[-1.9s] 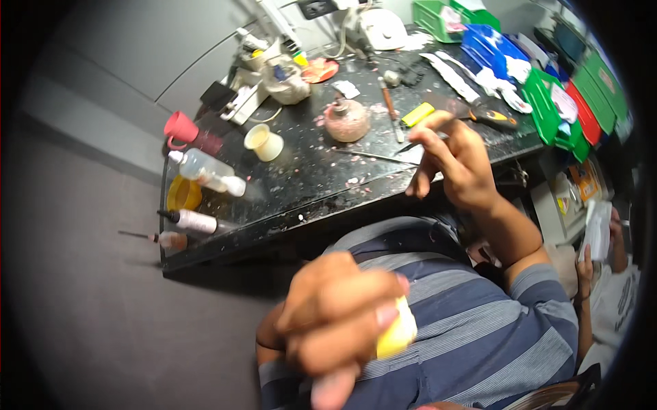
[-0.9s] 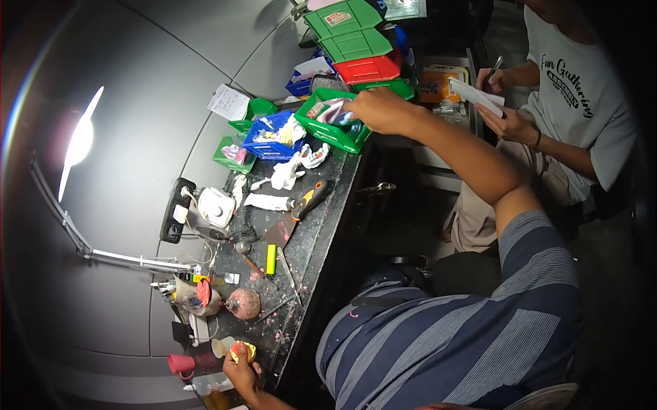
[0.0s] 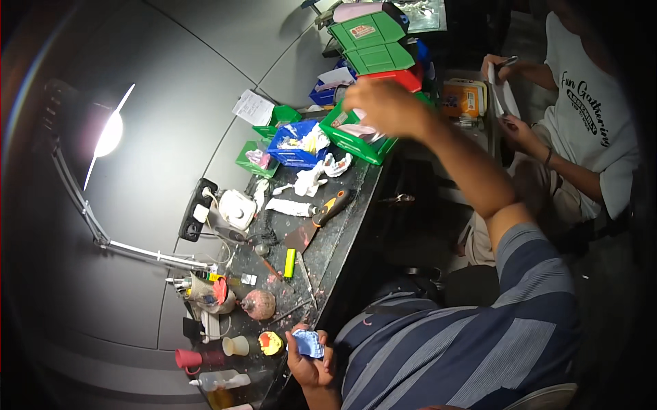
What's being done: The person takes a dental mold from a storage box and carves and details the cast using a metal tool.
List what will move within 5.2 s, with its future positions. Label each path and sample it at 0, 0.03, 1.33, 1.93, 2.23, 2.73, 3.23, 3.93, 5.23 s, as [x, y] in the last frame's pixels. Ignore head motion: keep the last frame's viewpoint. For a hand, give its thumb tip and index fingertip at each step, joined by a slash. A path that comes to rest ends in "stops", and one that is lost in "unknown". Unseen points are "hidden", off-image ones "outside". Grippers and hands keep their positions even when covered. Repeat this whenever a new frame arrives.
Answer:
light blue dental cast: [308, 343] [311, 343] [270, 294] [292, 356] [298, 356] [308, 359] [322, 359] [323, 355] [319, 354]
flat metal carving scalpel: [307, 279] [307, 279] [307, 279] [317, 285] [273, 219] [283, 272] [298, 314] [295, 311] [298, 306]
left hand: [282, 332]/[299, 322] [284, 331]/[301, 322] [246, 344]/[279, 307] [239, 386]/[258, 334] [238, 395]/[251, 342] [237, 395]/[256, 341] [242, 397]/[270, 345] [248, 401]/[271, 346] [248, 391]/[274, 344]
right hand: [348, 154]/[339, 145] [361, 131]/[353, 121] [374, 133]/[363, 123] [314, 266]/[305, 274] [279, 217]/[265, 213] [269, 267]/[262, 271] [281, 342]/[271, 339] [277, 338]/[272, 339] [279, 331]/[277, 334]

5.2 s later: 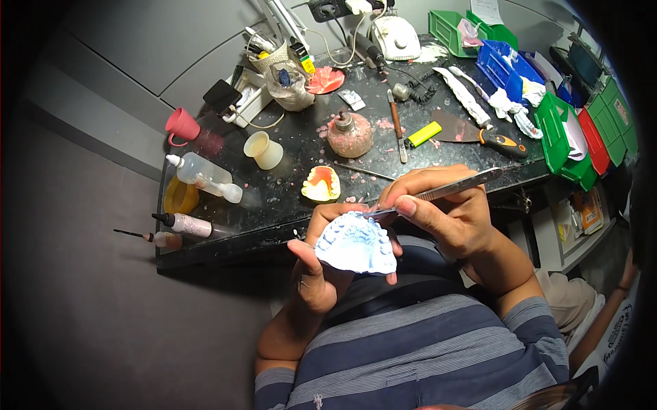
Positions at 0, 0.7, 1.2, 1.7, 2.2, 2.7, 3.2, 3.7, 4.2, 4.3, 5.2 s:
light blue dental cast: [356, 244] [363, 242] [360, 242] [366, 236] [357, 238] [356, 239] [354, 238] [349, 235] [349, 236] [348, 236] [352, 229]
flat metal carving scalpel: [436, 194] [442, 195] [440, 196] [422, 180] [436, 199] [435, 206] [434, 210] [433, 212] [433, 208] [431, 206] [417, 187]
left hand: [272, 243]/[360, 204] [326, 275]/[354, 204] [333, 268]/[351, 204] [377, 267]/[347, 203] [361, 279]/[333, 201] [368, 278]/[329, 205] [346, 277]/[333, 201] [326, 267]/[333, 201] [328, 270]/[331, 201] [327, 268]/[333, 201] [349, 256]/[340, 197]
right hand: [404, 202]/[389, 201] [413, 203]/[400, 203] [407, 206]/[394, 208] [400, 185]/[389, 192] [405, 204]/[391, 205] [403, 208]/[389, 207] [401, 210]/[388, 209] [398, 212]/[387, 210] [400, 210]/[387, 209] [398, 209]/[385, 209] [388, 195]/[379, 200]

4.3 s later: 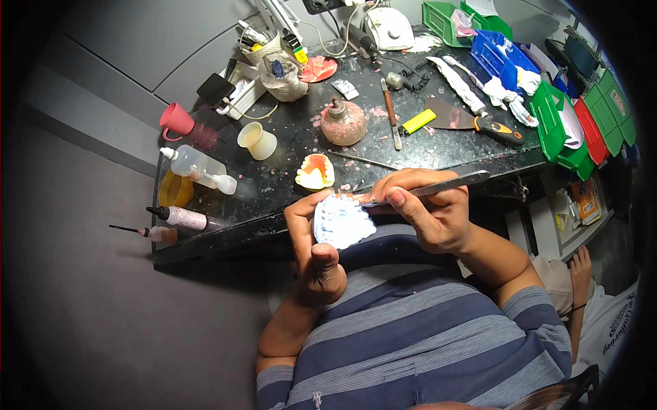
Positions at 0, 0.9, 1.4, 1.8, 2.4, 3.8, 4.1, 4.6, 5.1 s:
light blue dental cast: [343, 221] [347, 215] [350, 215] [348, 216] [346, 217] [353, 221] stops
flat metal carving scalpel: [426, 191] [412, 174] [425, 178] [428, 187] [428, 196] [431, 213] [430, 219] [434, 218] [432, 206]
left hand: [321, 253]/[327, 188] [344, 242]/[334, 184] [330, 240]/[331, 179] [322, 236]/[330, 183] [301, 222]/[335, 184] [387, 256]/[328, 204] [380, 253]/[327, 204] stops
right hand: [393, 194]/[380, 194] [383, 182]/[374, 186] [398, 179]/[384, 186] [394, 190]/[383, 193] [396, 199]/[386, 199] [395, 201]/[383, 198] [395, 206]/[383, 200] [401, 200]/[388, 194] [396, 195]/[384, 193]

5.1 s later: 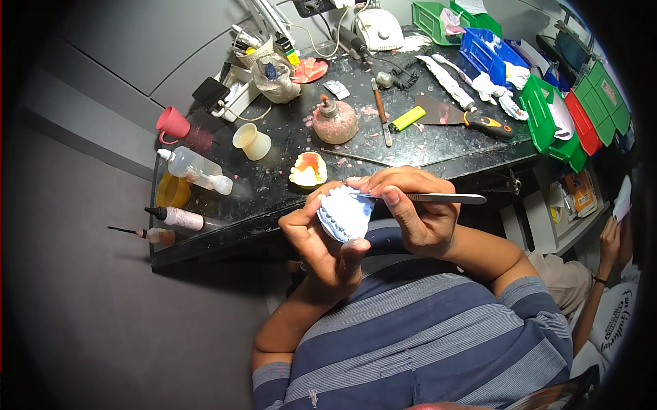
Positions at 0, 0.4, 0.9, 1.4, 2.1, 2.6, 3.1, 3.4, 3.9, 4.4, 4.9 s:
light blue dental cast: [345, 213] [344, 223] [342, 231] [340, 240] [343, 246] [351, 242] [347, 239] [349, 243] [347, 243] [334, 253] [332, 252]
flat metal carving scalpel: [422, 198] [436, 190] [430, 194] [438, 228] [445, 265] [442, 266] [440, 273] [438, 278] [432, 291] [471, 249] [464, 263]
left hand: [370, 244]/[318, 198] [320, 263]/[316, 193] [274, 205]/[349, 195] [280, 199]/[352, 208] [307, 192]/[360, 225] [313, 194]/[364, 212] [320, 202]/[361, 223] [324, 218]/[351, 214] [311, 207]/[357, 223] [290, 210]/[346, 208] [285, 204]/[348, 206]
right hand: [386, 188]/[375, 187] [405, 189]/[392, 187] [387, 200]/[379, 191] [377, 230]/[372, 217] [390, 242]/[380, 229] [394, 243]/[385, 228] [387, 249]/[387, 234] [385, 248]/[388, 235] [390, 254]/[386, 240] [401, 235]/[398, 209] [398, 268]/[396, 237]

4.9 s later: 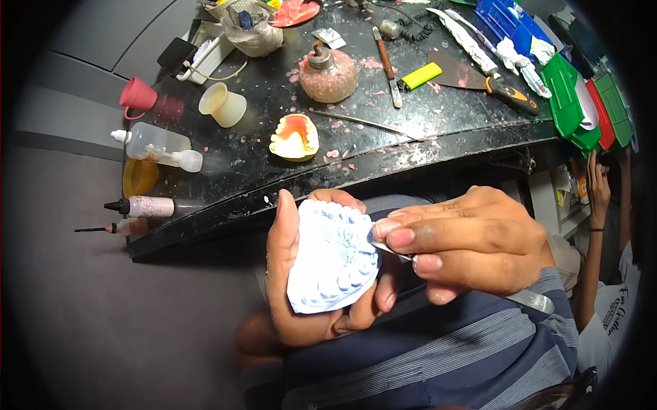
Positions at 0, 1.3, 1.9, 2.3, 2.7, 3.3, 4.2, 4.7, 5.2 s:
light blue dental cast: [333, 255] [328, 221] [344, 207] [347, 219] [339, 227] [337, 230] [335, 228] [333, 218] [334, 212]
flat metal carving scalpel: [513, 295] [464, 186] [491, 157] [491, 204] [484, 263] [480, 274] [479, 269] [478, 254] [469, 271]
left hand: [266, 188]/[355, 192] [322, 168]/[377, 167] [339, 200]/[345, 156] [369, 232]/[346, 188] [358, 227]/[340, 197] [355, 230]/[341, 203] [349, 226]/[345, 198] [349, 209]/[330, 185] [372, 220]/[325, 167]
right hand: [425, 288]/[429, 252] [426, 195]/[409, 183] [452, 158]/[437, 137] [433, 210]/[430, 195] [399, 261]/[403, 248] [401, 254]/[397, 254] [402, 254]/[393, 241] [404, 244]/[401, 233] [393, 249]/[388, 236]

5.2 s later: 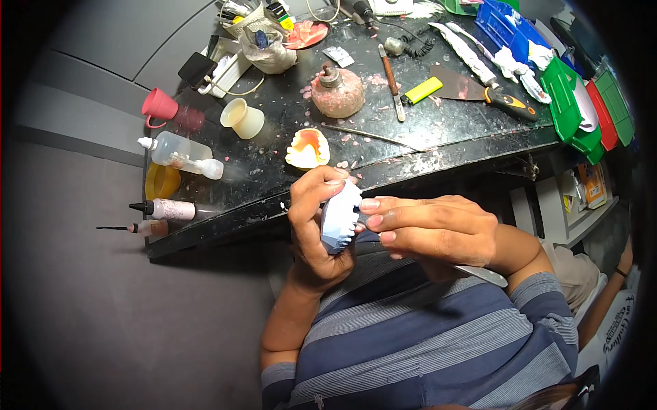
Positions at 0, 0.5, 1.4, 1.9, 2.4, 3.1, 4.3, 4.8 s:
light blue dental cast: [340, 216] [339, 217] [326, 227] [326, 227] [328, 223] [338, 215] [328, 229] [327, 228]
flat metal carving scalpel: [461, 269] [457, 275] [474, 259] [455, 280] [450, 285] [464, 228] [486, 143] [484, 196]
left hand: [373, 223]/[332, 177] [381, 231]/[333, 182] [336, 235]/[322, 202] [338, 230]/[328, 205] [339, 222]/[332, 202] [338, 220]/[348, 189] [378, 227]/[326, 210] [376, 220]/[307, 207]
right hand: [391, 249]/[385, 236] [394, 243]/[385, 229] [399, 241]/[395, 234] [381, 259]/[374, 245] [388, 254]/[376, 235] [397, 227]/[390, 206] [441, 133]/[433, 125] [422, 200]/[419, 177]

